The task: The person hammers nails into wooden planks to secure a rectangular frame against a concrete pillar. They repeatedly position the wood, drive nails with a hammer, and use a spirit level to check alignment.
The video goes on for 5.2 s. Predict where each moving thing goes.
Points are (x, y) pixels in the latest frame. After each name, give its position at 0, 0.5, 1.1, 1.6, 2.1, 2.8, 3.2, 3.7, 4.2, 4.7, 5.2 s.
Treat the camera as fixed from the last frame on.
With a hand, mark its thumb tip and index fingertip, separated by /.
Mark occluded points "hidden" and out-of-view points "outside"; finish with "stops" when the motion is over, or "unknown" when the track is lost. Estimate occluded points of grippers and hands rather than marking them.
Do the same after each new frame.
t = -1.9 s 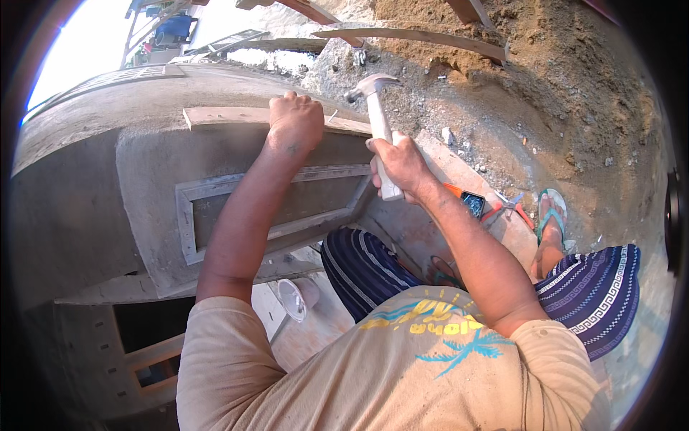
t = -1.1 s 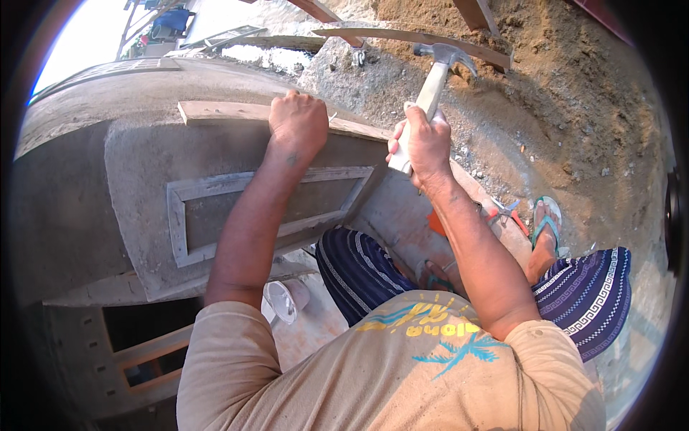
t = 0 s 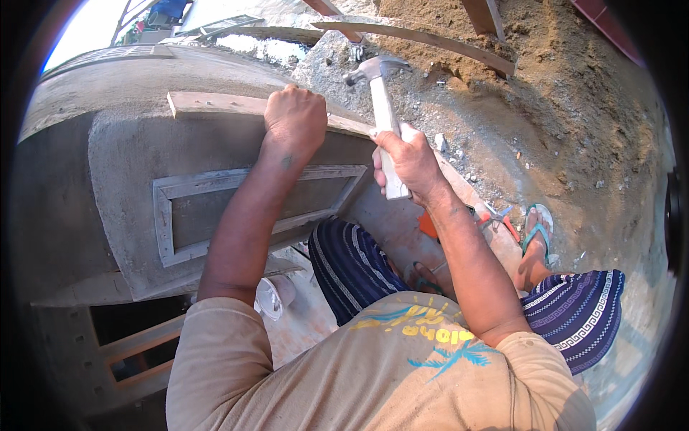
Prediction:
claw hammer with wooden handle: (386, 122) (408, 110) (401, 128) (478, 161) (498, 149) (487, 127) (501, 145) (487, 157) (494, 146) (472, 165) (472, 165)
long flat wooden plank: hidden hidden hidden hidden (264, 209) (264, 209) (264, 209) (264, 209) (261, 212) (262, 269) (237, 294)
left hand: (305, 118)/(305, 116) (304, 118)/(305, 117) (312, 120)/(311, 120) (445, 203)/(443, 192) (427, 215)/(426, 204) (408, 239)/(408, 237) (273, 259)/(279, 250) (316, 204)/(313, 215) (307, 207)/(307, 209) (310, 268)/(306, 255) (306, 283)/(305, 272)
right hand: (379, 132)/(380, 137) (387, 125)/(386, 131) (399, 142)/(401, 144) (476, 176)/(483, 168) (495, 154)/(502, 150) (524, 141)/(533, 140) (495, 142)/(505, 140) (481, 169)/(490, 162) (499, 169)/(506, 163) (409, 165)/(416, 165) (278, 259)/(309, 266)

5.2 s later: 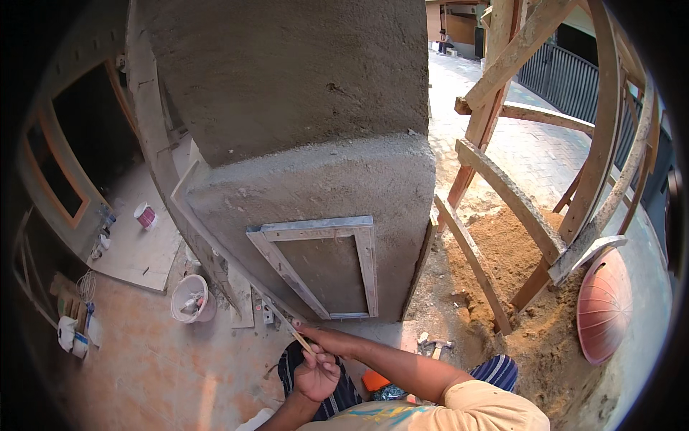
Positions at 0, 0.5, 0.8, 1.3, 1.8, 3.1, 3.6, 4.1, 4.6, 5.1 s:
long flat wooden plank: (287, 325) (297, 360) (286, 409) (484, 176) (474, 90) (447, 21) (451, 69) (456, 80) stops
left hand: (302, 353)/(310, 345) (402, 378)/(406, 377) (391, 372)/(387, 368) (372, 356)/(372, 349) (380, 376)/(377, 362) (388, 386)/(383, 373) (386, 389)/(380, 379) (390, 390)/(384, 380) stops
right hand: (298, 319)/(297, 338) (322, 346)/(333, 353) (376, 382)/(367, 376) (462, 344)/(446, 242) (462, 166)/(454, 101) (448, 161)/(431, 127) (451, 159)/(433, 128) (447, 212)/(434, 149) (438, 223)/(436, 151) (439, 223)/(430, 161)

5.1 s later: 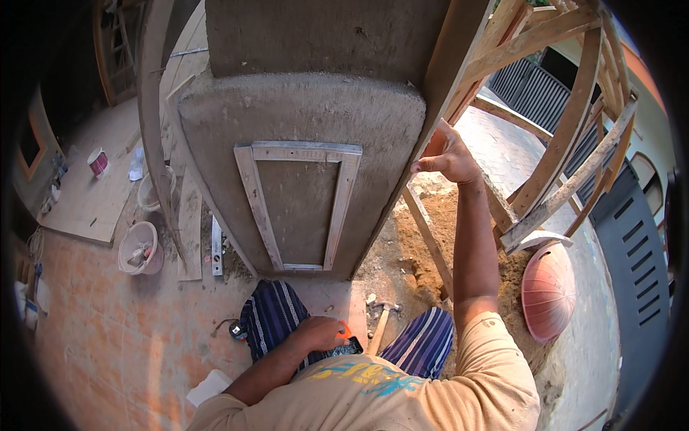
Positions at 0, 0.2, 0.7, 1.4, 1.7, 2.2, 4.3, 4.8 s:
left hand: (346, 345)/(341, 332) (346, 345)/(342, 333) (347, 348)/(342, 337) (349, 349)/(343, 340) (351, 349)/(346, 339) (353, 349)/(350, 339) outside (219, 288)/(207, 271)
right hand: (414, 169)/(411, 117) (414, 169)/(411, 116) (415, 170)/(413, 118) (419, 165)/(418, 116) (419, 168)/(418, 116) (427, 160)/(426, 118) unknown

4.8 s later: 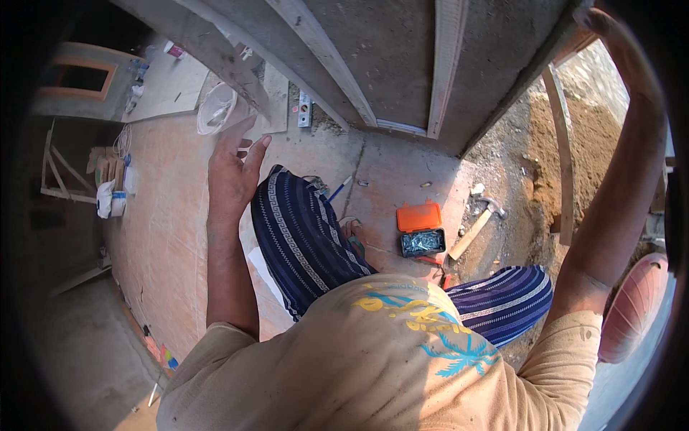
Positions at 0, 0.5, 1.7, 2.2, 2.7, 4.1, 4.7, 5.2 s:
claw hammer with wooden handle: (474, 230) (474, 230) (474, 230) (474, 230) (474, 230) (474, 230) (480, 224) (492, 219)
left hand: (272, 146)/(261, 126) (427, 243)/(425, 240) (426, 242)/(424, 239) (427, 236)/(426, 235) (594, 173)/(615, 167) unknown

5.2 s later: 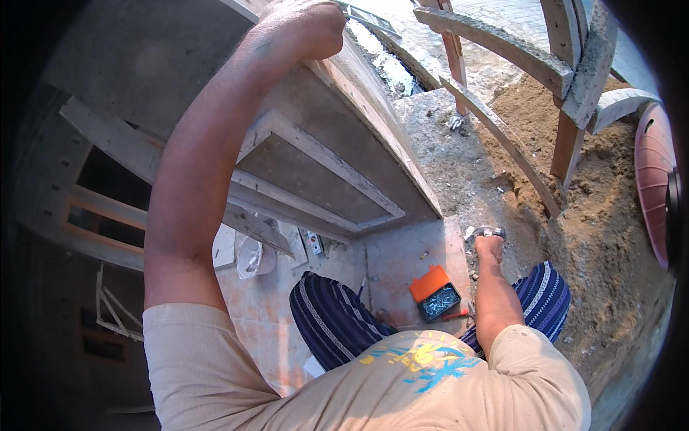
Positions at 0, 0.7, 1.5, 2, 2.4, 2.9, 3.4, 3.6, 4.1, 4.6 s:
claw hammer with wooden handle: (488, 248) (388, 57) (403, 75) (442, 122) (449, 100) (420, 93) (436, 102) (424, 117) (407, 114) (406, 112)
long flat wooden plank: (256, 11) outside outside outside outside outside outside outside outside outside
small metal nail: hidden hidden hidden (332, 48) (335, 51) (335, 53) (334, 54) (330, 55) (327, 59) (323, 62)
left hand: (329, 44)/(326, 45) (323, 44)/(317, 41) (328, 43)/(326, 40) (318, 46)/(322, 49) (314, 47)/(318, 50) (313, 48)/(318, 49) (316, 50)/(319, 48) (308, 51)/(308, 51) (328, 44)/(318, 40) (296, 9)/(246, 28)
right hand: (484, 239)/(496, 240) (361, 48)/(364, 49) (375, 58)/(381, 63) (409, 121)/(416, 101) (411, 103)/(416, 69) (392, 93)/(396, 66) (403, 99)/(402, 76) (391, 115)/(390, 92) (378, 120)/(381, 91) (382, 118)/(387, 87)

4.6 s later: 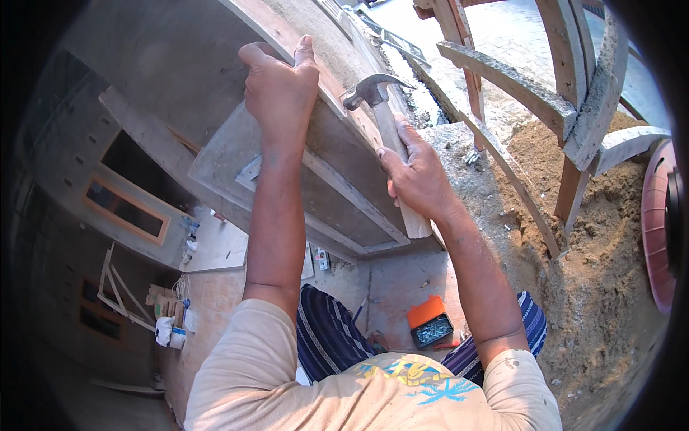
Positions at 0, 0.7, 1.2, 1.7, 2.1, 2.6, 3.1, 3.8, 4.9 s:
claw hammer with wooden handle: (396, 151) (394, 153) (390, 154) (403, 115) (399, 105) (397, 107) (417, 127) (420, 133) (483, 270)
long flat wooden plank: (271, 28) (268, 27) (256, 22) (252, 16) (260, 24) (266, 26) (253, 20) (257, 27) hidden
left hand: (318, 45)/(273, 57) (306, 56)/(280, 59) (302, 53)/(278, 59) (301, 54)/(278, 61) (303, 54)/(279, 59) (304, 53)/(280, 60) (300, 55)/(274, 59) (299, 56)/(280, 64) unknown
right hand: (386, 151)/(397, 122) (383, 153)/(395, 126) (383, 154)/(394, 124) (390, 104)/(388, 96) (379, 91)/(381, 99) (376, 93)/(380, 104) (408, 129)/(412, 108) (412, 139)/(418, 114) (496, 230)/(497, 229)

